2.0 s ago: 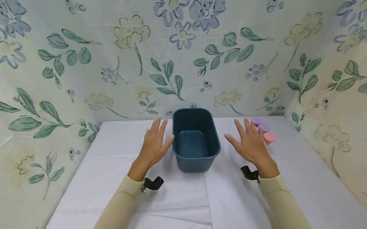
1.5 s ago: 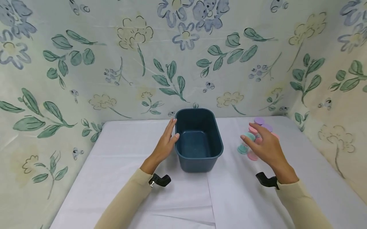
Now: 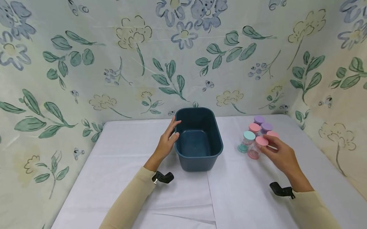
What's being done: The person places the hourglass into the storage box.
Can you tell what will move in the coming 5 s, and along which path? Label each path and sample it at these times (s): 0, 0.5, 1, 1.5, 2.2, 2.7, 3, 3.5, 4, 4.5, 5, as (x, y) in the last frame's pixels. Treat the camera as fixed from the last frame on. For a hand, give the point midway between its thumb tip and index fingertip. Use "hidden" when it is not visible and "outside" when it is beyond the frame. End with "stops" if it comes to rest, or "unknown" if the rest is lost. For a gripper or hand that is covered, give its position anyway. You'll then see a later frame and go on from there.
pink hourglass: (257, 148) (257, 147) (258, 147) (257, 147) (257, 148) (258, 147) (258, 144) (253, 136) (246, 128) (231, 125) (211, 127)
right hand: (265, 142) (266, 140) (266, 141) (265, 142) (265, 143) (267, 140) (266, 138) (260, 130) (253, 120) (237, 117) (214, 120)

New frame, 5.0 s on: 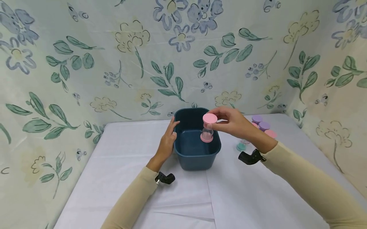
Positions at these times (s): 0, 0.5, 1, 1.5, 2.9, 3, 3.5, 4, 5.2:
pink hourglass: (208, 128) (199, 134) (192, 141) (190, 146) (189, 149) stops
right hand: (211, 121) (201, 128) (193, 136) (191, 142) (191, 147) (190, 147) (190, 146) (191, 140) (201, 132)

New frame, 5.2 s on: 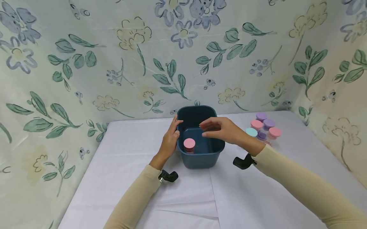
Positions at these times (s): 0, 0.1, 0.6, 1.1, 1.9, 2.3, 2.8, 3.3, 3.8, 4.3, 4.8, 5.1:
right hand: (204, 130) (207, 129) (222, 125) (241, 123) (266, 124) (274, 122) (281, 126) (281, 132) (280, 133) (279, 134) (277, 134) (274, 134)

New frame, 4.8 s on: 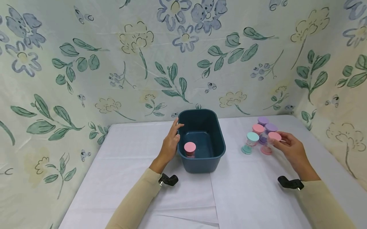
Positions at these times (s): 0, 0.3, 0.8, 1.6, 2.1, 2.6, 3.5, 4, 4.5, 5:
pink hourglass: (271, 143) (268, 143) (267, 139) (269, 132) (271, 127) (258, 120) (232, 114) (219, 114) (209, 117) (202, 122)
right hand: (278, 137) (275, 137) (276, 132) (276, 124) (280, 120) (266, 114) (238, 106) (225, 106) (215, 109) (206, 115)

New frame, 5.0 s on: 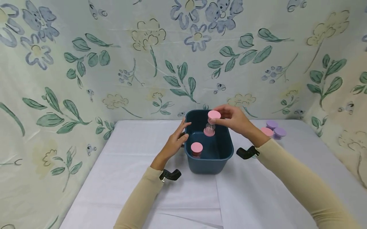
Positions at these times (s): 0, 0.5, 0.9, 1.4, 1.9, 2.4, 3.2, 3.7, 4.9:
pink hourglass: (212, 123) (204, 129) (200, 130) (198, 135) (198, 136) stops
right hand: (216, 116) (207, 123) (202, 126) (201, 130) (201, 133) (200, 135) (199, 135) (199, 134) (216, 126)

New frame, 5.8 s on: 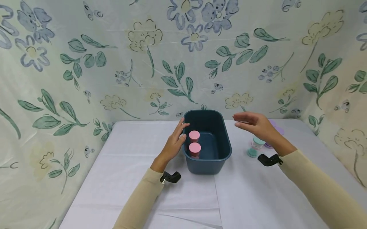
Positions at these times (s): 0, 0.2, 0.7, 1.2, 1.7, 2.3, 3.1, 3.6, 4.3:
right hand: (239, 120) (245, 120) (256, 119) (265, 121) (268, 125) (267, 127) (266, 128) stops

